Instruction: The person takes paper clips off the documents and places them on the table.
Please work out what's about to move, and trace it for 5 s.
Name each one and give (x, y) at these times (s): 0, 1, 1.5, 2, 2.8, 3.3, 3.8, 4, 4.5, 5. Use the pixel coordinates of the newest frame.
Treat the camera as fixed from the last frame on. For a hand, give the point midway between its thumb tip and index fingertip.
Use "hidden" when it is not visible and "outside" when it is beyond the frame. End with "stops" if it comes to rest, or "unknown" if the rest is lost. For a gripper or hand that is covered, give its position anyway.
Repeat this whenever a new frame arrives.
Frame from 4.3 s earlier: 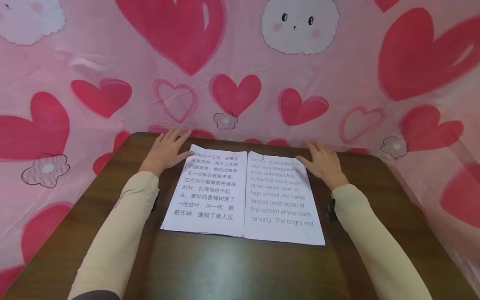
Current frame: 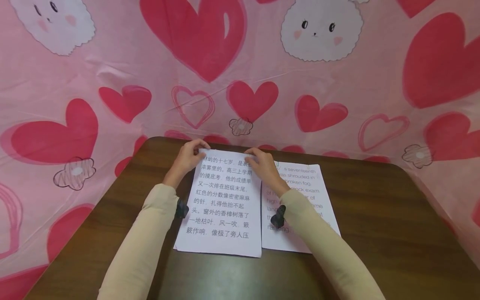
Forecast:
yellow paper clip: hidden hidden hidden (256, 154) (327, 175) (338, 185) (335, 184) stops
right hand: (245, 156) (247, 154) (251, 153) (258, 150) (329, 172) (342, 182) (321, 166) (290, 156) (226, 149) (213, 155)

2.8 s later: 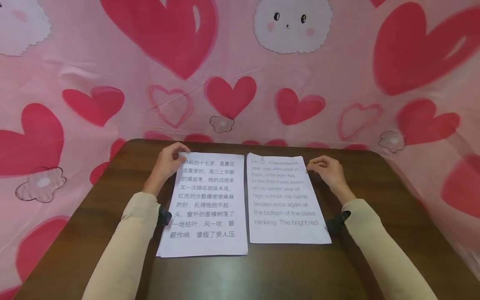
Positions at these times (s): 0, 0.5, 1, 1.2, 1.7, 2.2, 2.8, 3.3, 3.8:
yellow paper clip: (308, 167) (320, 176) (317, 174) (315, 174) (315, 174) (315, 174) (315, 174) (315, 174) hidden
pale pink paper clip: hidden hidden hidden hidden hidden hidden (197, 152) (208, 145) (278, 150)
right hand: (311, 163) (324, 172) (303, 158) (272, 150) (208, 148) (195, 154) (196, 152) (209, 141) (279, 149)

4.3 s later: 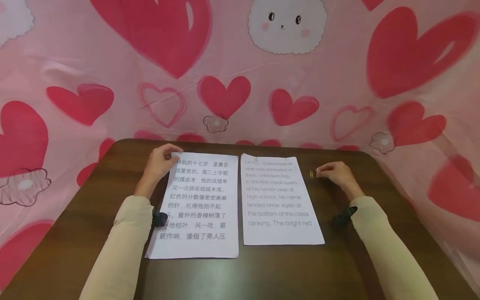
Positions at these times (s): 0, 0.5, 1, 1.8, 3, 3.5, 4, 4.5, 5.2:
left hand: (177, 154) (176, 154) (177, 153) (180, 152) (217, 149) (234, 151) (238, 152) (245, 155) (249, 154)
right hand: (319, 172) (320, 169) (313, 162) (306, 162) (312, 161) (304, 159) (298, 157) (292, 159) (294, 159)

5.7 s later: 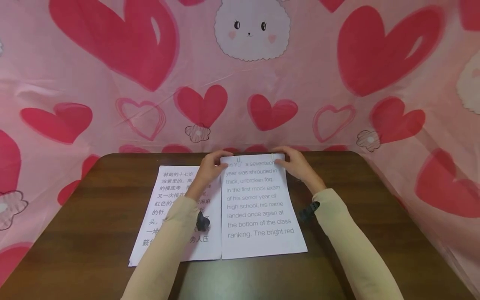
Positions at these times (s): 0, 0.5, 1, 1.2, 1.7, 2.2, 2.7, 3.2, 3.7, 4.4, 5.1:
yellow paper clip: hidden hidden hidden (271, 159) (286, 157) (311, 177) stops
green paper clip: (239, 158) (239, 158) (239, 158) (239, 158) (239, 158) (239, 158) (239, 158) (239, 158) (241, 162) (241, 160) (298, 166)
right hand: (275, 156) (270, 161) (271, 160) (272, 159) (290, 150) (314, 174) (311, 170) (263, 158) (241, 164) (243, 159) (300, 163)

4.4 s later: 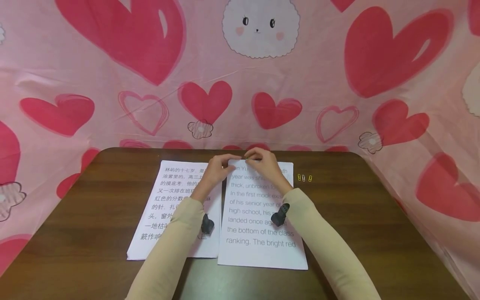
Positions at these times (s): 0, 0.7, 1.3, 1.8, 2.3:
green paper clip: (245, 157) (301, 165) (316, 177) (314, 177) (311, 177)
right hand: (246, 157) (302, 163) (321, 174) (294, 169) (275, 185)

